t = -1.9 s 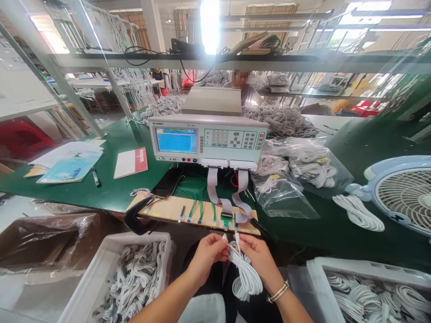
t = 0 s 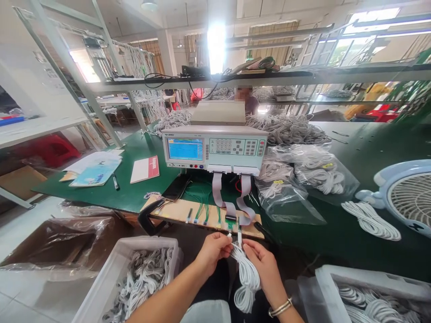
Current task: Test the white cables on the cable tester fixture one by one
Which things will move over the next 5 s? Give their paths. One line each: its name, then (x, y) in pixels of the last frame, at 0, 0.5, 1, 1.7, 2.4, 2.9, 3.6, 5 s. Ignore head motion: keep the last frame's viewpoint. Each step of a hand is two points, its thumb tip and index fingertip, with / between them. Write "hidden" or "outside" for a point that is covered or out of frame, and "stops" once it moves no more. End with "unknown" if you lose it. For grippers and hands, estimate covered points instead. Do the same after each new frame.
coiled white cable: (246, 280) (240, 279) (239, 259) (237, 277) (243, 276) (240, 267) (236, 258) hidden
left hand: (232, 237)/(229, 242) (231, 235)/(231, 240) (228, 225)/(236, 235) (237, 240)/(242, 245) (232, 240)/(237, 246) (228, 229)/(234, 240) (229, 226)/(234, 240) (224, 248)/(231, 255)
right hand: (245, 246)/(240, 241) (246, 242)/(242, 239) (237, 235)/(233, 237) (241, 241)/(237, 248) (239, 242)/(238, 242) (239, 240)/(238, 239) (237, 236)/(237, 243) (222, 286)/(220, 291)

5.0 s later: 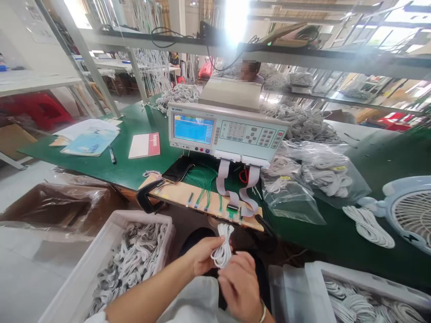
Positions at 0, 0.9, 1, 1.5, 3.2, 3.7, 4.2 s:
coiled white cable: (223, 248) (235, 262) (232, 266) (241, 264) (233, 253) (236, 235) (234, 251)
left hand: (225, 237)/(231, 244) (238, 258)/(240, 248) (236, 252)/(237, 248) (235, 236)/(230, 237) (233, 226)/(232, 232) (232, 214)/(237, 226) (235, 221)/(238, 231)
right hand: (222, 274)/(219, 278) (243, 255)/(239, 252) (240, 257)/(237, 247) (242, 233)/(238, 232) (247, 238)/(243, 232) unknown

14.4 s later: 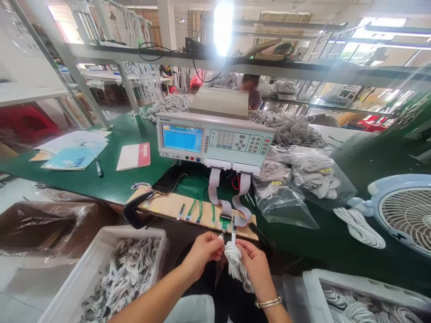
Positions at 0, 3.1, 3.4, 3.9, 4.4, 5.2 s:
coiled white cable: hidden (231, 290) (230, 278) (233, 262) (230, 258) (232, 261)
right hand: (236, 245)/(233, 237) (236, 268)/(235, 268) (236, 264)/(233, 260) (235, 241)/(229, 238) (234, 239)/(229, 234) (239, 249)/(234, 246)

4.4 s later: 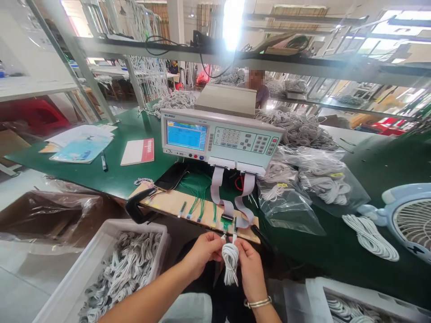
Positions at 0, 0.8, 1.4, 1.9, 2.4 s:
coiled white cable: (230, 261) (232, 265) (231, 261) (229, 241) (226, 256)
left hand: (226, 240)/(222, 246) (227, 240)/(221, 248) (226, 240)/(225, 245) (226, 226)/(230, 240) (223, 232)/(230, 242)
right hand: (236, 242)/(230, 237) (240, 253)/(235, 250) (239, 253)/(234, 248) unknown

